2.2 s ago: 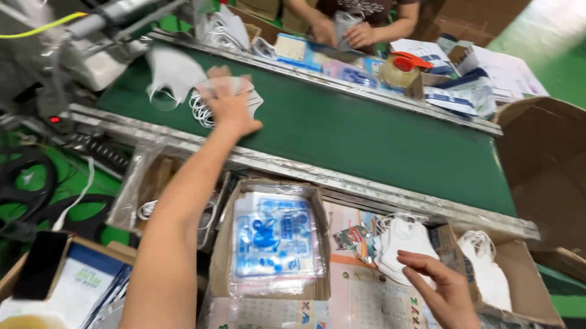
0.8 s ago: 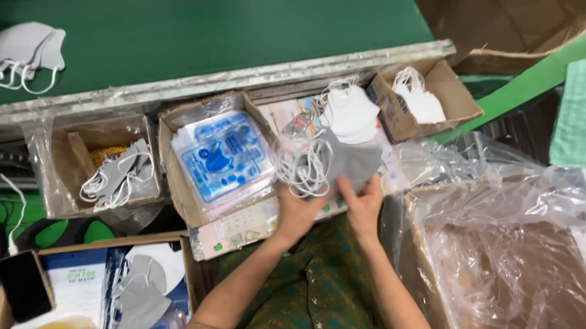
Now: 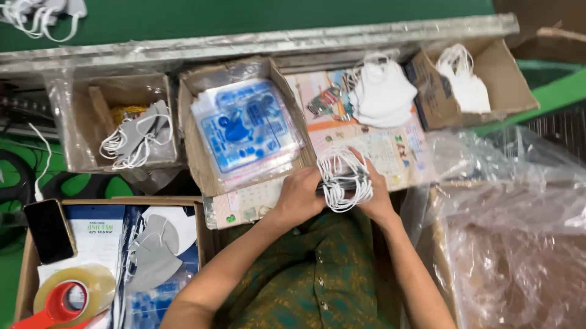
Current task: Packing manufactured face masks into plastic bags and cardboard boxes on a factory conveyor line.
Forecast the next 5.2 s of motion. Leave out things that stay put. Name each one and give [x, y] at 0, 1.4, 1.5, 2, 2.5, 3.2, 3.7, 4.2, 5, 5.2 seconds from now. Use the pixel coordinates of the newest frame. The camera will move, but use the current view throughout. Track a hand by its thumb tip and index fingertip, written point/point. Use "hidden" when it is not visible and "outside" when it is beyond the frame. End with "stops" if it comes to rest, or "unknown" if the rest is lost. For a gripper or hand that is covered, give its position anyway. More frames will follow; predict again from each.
stack of gray face masks: [344, 180] [362, 175] [370, 174] [340, 161] [332, 171] [377, 195] [373, 211] [374, 227] [365, 252] [377, 250]
clear printed plastic bag: [245, 130] [241, 129] [245, 127] [238, 133] [332, 179] [377, 202] [375, 213] [377, 223] [372, 244] [380, 243]
left hand: [335, 192]/[331, 172] [250, 106]/[248, 107] [242, 100]/[241, 99] [271, 124]/[270, 120] [330, 166]/[329, 126] [360, 208]/[378, 179] [373, 211]/[385, 191] [373, 212]/[387, 186] [369, 238]/[391, 201] [379, 236]/[401, 199]
right hand: [338, 192]/[350, 155] [348, 191]/[358, 172] [355, 190]/[365, 175] [331, 176]/[342, 153] [351, 170]/[355, 156] [382, 224]/[389, 201] [387, 220]/[388, 206] [395, 215]/[395, 203] [520, 208]/[524, 204] [437, 226]/[444, 217]

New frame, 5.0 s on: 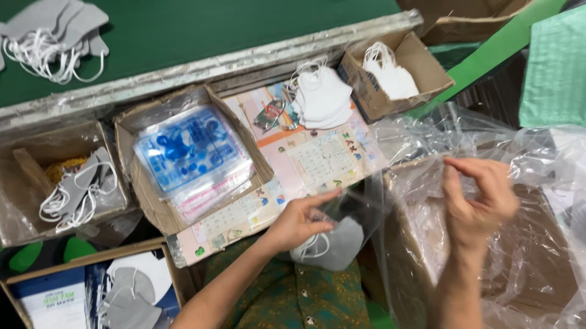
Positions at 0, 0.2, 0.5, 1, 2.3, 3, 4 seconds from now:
stack of gray face masks: [330, 243] [339, 238] [340, 241] [339, 239] [345, 216] [341, 204] [338, 230]
clear printed plastic bag: [333, 234] [340, 231] [340, 234] [339, 232] [343, 212] [340, 201] [338, 228]
left hand: [330, 229]/[341, 190] [338, 225]/[349, 186] [341, 230]/[354, 191] [340, 232]/[354, 194] [336, 215]/[330, 165] [321, 203]/[322, 165] [297, 197]/[312, 187]
right hand: [439, 167]/[440, 162] [381, 201]/[382, 190] [361, 192]/[363, 185] [363, 200]/[364, 188] [486, 232]/[487, 227] [496, 229]/[514, 223] [378, 207]/[364, 193]

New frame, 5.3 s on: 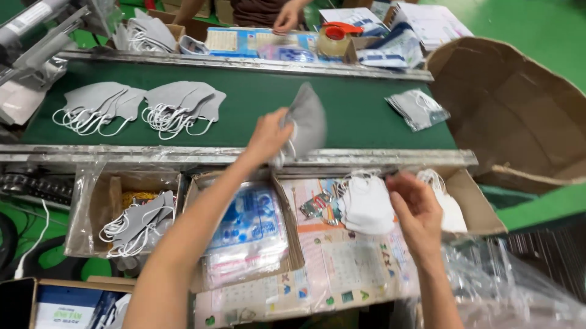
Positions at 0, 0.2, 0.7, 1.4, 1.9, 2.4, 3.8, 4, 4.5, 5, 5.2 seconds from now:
stack of gray face masks: [302, 126] [333, 213] [428, 279] [325, 290] [335, 325] [366, 286] [345, 269] [334, 283] [333, 287] [332, 290] outside
clear printed plastic bag: [245, 219] [245, 219] [245, 219] [245, 219] [245, 219] [240, 213] [320, 262] [333, 284] [338, 303] [343, 323] outside
left hand: [289, 130]/[290, 119] [321, 211]/[324, 194] [318, 294]/[318, 257] [327, 300]/[315, 256] [323, 324]/[336, 311] [263, 206]/[256, 206] [287, 255]/[288, 249] [323, 290]/[308, 244] [354, 321]/[363, 269] [337, 316]/[344, 287] outside/[352, 304]
right hand: [392, 197]/[398, 177] [369, 217]/[378, 178] [414, 289]/[434, 271] [332, 296]/[337, 267] [323, 302]/[337, 253] [346, 300]/[359, 282] [336, 278]/[346, 264] [338, 286]/[346, 276] [329, 249]/[324, 236] [344, 306]/[350, 289] outside/[368, 314]

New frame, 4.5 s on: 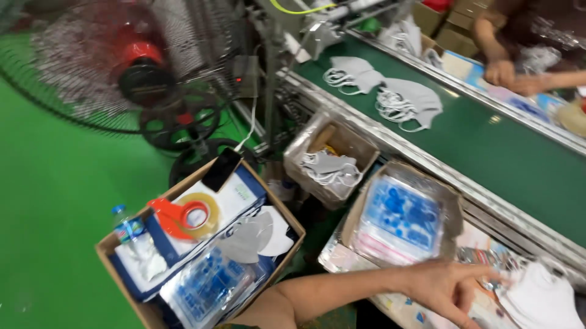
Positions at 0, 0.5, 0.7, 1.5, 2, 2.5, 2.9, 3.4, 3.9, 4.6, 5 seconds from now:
stack of gray face masks: [458, 292] [447, 297] outside outside outside outside outside [513, 289] outside hidden hidden
clear printed plastic bag: [475, 304] [473, 321] [472, 328] outside outside outside outside [516, 285] outside hidden hidden
stack of gray face masks: [408, 102] [408, 102] [408, 102] [408, 102] [408, 102] [408, 102] [408, 102] [408, 102] [481, 88] [396, 181] [362, 198]
small foil snack packet: [476, 260] [476, 260] [476, 260] [476, 260] [476, 260] [476, 260] [476, 260] [476, 260] [476, 260] [471, 218] [476, 219]
left hand: outside/[508, 298] [440, 320]/[460, 304] outside/[467, 321] outside/[497, 328] outside/[500, 297] outside/[515, 322] [454, 304]/[465, 316] [490, 222]/[492, 206] [476, 116]/[468, 82] [382, 181]/[381, 162] [347, 202]/[350, 197]
right hand: [452, 267]/[454, 253] [443, 322]/[456, 314] outside outside outside outside outside [565, 328]/outside [551, 263]/[562, 253] [485, 227]/[486, 204] [490, 239]/[489, 215]

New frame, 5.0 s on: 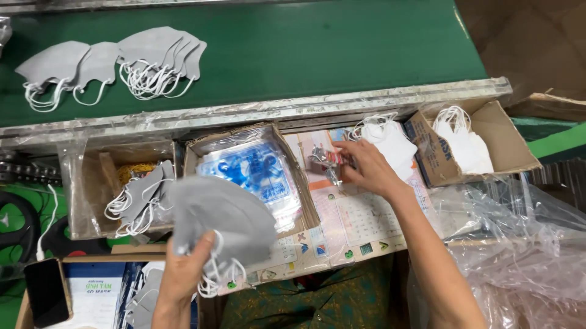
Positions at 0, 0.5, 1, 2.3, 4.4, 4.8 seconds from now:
stack of gray face masks: [220, 228] [361, 244] [368, 240] [363, 228] stops
small foil snack packet: [328, 160] [424, 170] [411, 231] [364, 280] hidden hidden
left hand: [211, 241]/[213, 229] [347, 239]/[353, 214] [368, 232]/[366, 201] [362, 285]/[359, 277] unknown
right hand: [349, 168]/[335, 148] [429, 201]/[430, 189] [445, 271]/[448, 252] outside/[417, 328] outside outside

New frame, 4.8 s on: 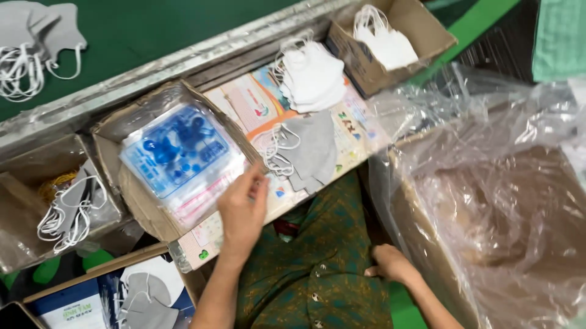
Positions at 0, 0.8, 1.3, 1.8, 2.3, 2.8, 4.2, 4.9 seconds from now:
stack of gray face masks: [300, 151] [304, 152] [368, 165] [286, 161] [296, 186] [299, 170] [241, 148] [261, 145]
clear printed plastic bag: [176, 149] [176, 149] [176, 149] [176, 149] [176, 149] [176, 149] [151, 160] [196, 155]
left hand: [264, 180]/[259, 162] [314, 197]/[284, 169] [284, 197]/[262, 169] [291, 182]/[278, 155] [292, 197]/[280, 158] [242, 153]/[236, 141] [91, 169]/[80, 162] [199, 173]/[191, 161]
right hand: [365, 271]/[373, 259] [310, 150]/[334, 125] [358, 141]/[362, 104] [309, 176]/[346, 117] [297, 196]/[291, 150] [297, 188]/[301, 161] [231, 165]/[234, 148] [260, 166]/[267, 137]

